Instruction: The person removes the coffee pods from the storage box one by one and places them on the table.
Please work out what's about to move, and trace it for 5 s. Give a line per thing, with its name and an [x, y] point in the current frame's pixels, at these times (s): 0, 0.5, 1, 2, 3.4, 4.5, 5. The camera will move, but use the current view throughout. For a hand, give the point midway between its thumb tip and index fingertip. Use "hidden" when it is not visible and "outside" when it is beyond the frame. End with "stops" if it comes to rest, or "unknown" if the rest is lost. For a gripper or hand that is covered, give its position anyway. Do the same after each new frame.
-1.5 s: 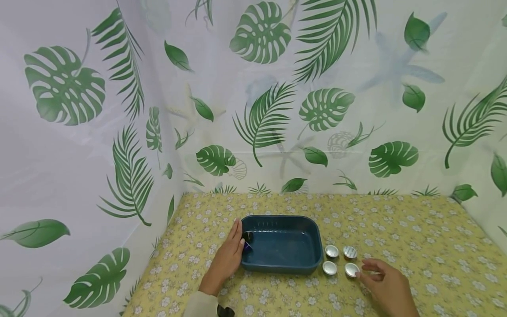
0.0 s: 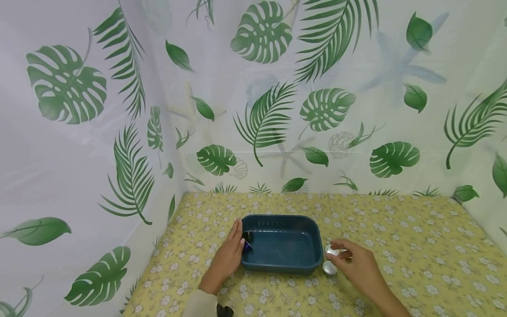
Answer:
right hand: [329, 241] [320, 240] [318, 238] [309, 233] [295, 228] [282, 228] [275, 229]

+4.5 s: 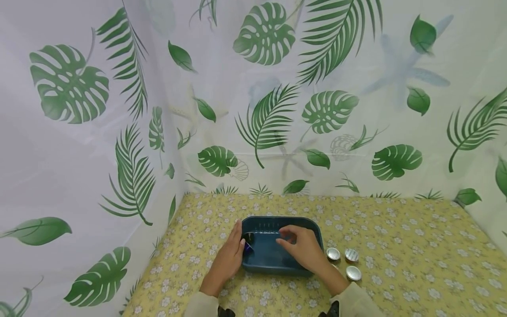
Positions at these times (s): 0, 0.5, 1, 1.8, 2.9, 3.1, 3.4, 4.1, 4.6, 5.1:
right hand: [283, 230] [276, 231] [271, 232] [265, 231] [261, 230] stops

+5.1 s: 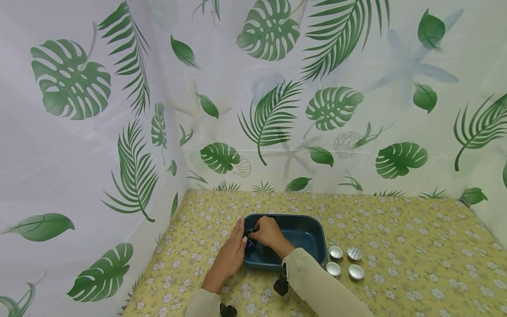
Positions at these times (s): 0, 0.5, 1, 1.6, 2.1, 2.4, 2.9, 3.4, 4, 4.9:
dark brown coffee pod with silver lid: [250, 233] [251, 234] [255, 233] [259, 235] [262, 234] [263, 232] [266, 232] [264, 230] [267, 233] [277, 237]
right hand: [259, 229] [260, 230] [262, 228] [266, 228] [268, 229] [269, 227] [272, 227] [270, 226] [273, 228] [282, 233]

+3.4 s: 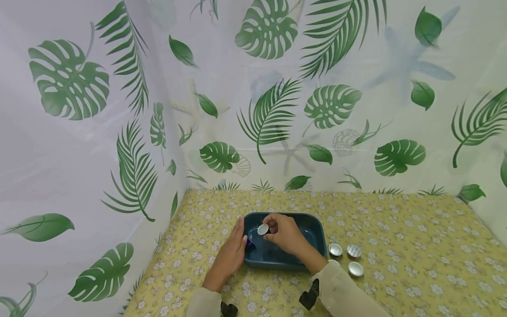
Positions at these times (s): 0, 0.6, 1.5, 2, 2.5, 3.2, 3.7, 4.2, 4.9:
dark brown coffee pod with silver lid: [264, 229] [267, 231] [277, 235] [283, 236] [290, 235] [307, 236] [320, 237] [329, 239] [347, 243]
right hand: [270, 225] [273, 227] [282, 231] [287, 231] [294, 230] [310, 231] [321, 230] [329, 232] [345, 236]

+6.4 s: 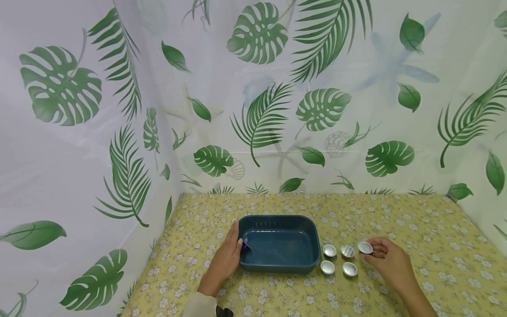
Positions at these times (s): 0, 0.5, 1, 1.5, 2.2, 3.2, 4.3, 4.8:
right hand: [361, 241] [362, 243] [362, 245] [362, 245] [363, 246] [361, 231] [319, 224] [300, 228]

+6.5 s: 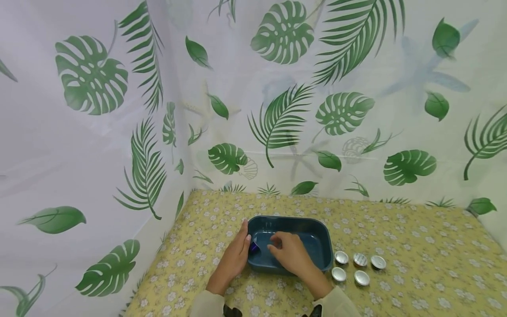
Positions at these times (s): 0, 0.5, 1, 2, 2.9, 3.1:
right hand: [275, 237] [267, 239] [264, 237] stops

